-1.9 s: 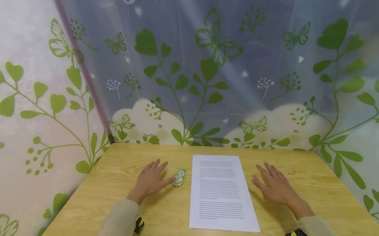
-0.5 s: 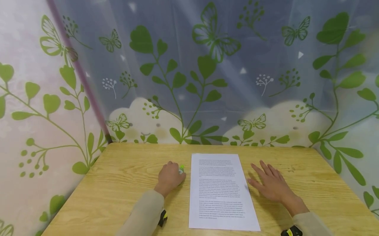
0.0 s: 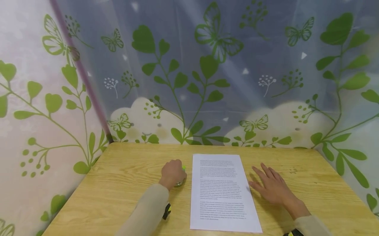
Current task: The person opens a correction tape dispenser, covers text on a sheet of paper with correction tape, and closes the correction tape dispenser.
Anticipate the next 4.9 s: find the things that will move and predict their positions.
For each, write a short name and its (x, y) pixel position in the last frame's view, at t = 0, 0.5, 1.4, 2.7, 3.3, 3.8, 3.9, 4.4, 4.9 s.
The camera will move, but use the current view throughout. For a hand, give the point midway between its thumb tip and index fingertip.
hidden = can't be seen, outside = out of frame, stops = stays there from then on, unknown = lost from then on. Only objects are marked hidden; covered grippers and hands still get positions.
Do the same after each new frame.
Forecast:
green correction tape dispenser: (180, 178) (179, 180) (177, 178) (199, 165) (207, 169) (213, 171) (215, 171) (218, 171) (222, 173)
left hand: (182, 171) (182, 171) (180, 169) (196, 158) (201, 161) (206, 164) (207, 164) (211, 165) (215, 167)
right hand: (248, 172) (248, 172) (249, 172) (237, 166) (233, 168) (227, 167) (225, 166) (222, 165) (221, 166)

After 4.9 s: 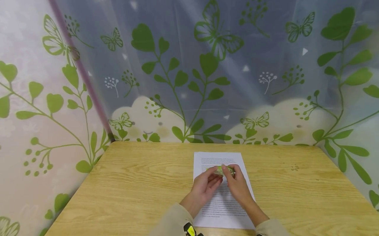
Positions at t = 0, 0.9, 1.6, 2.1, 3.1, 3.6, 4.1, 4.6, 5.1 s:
left hand: (216, 165) (209, 162) (200, 153) (210, 167) (211, 177) (213, 180) (216, 178) (212, 172) (197, 164)
right hand: (222, 164) (226, 162) (229, 160) (227, 161) (226, 162) (227, 164) (226, 164) (227, 164) (230, 165)

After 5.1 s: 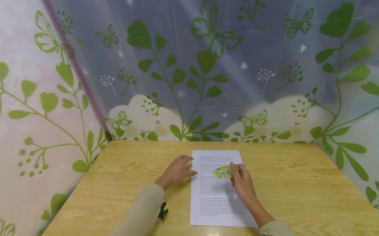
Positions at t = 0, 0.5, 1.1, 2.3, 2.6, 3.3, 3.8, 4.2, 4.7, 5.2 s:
green correction tape dispenser: (224, 172) (226, 173) (229, 174) (240, 150) (232, 151) (213, 155) (210, 157) stops
right hand: (229, 164) (231, 165) (235, 165) (240, 143) (231, 144) (210, 149) (206, 152) stops

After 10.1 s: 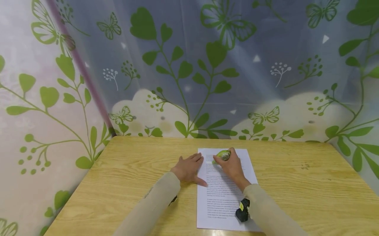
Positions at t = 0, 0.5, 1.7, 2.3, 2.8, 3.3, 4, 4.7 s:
green correction tape dispenser: (223, 156) (224, 157) (229, 157) (231, 157) (234, 157) (237, 157) (239, 157) (242, 157)
right hand: (218, 153) (219, 153) (223, 154) (226, 154) (228, 154) (231, 154) (234, 154) (236, 154)

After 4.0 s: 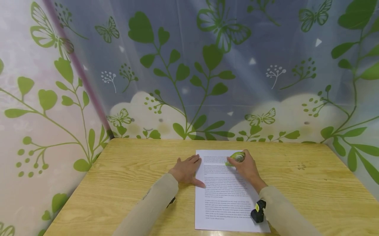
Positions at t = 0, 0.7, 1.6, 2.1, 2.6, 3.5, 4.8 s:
green correction tape dispenser: (237, 158) (239, 158) (243, 158) (245, 158) (248, 158) (250, 158) (254, 158)
right hand: (231, 155) (233, 155) (237, 155) (239, 155) (241, 155) (243, 155) (249, 151)

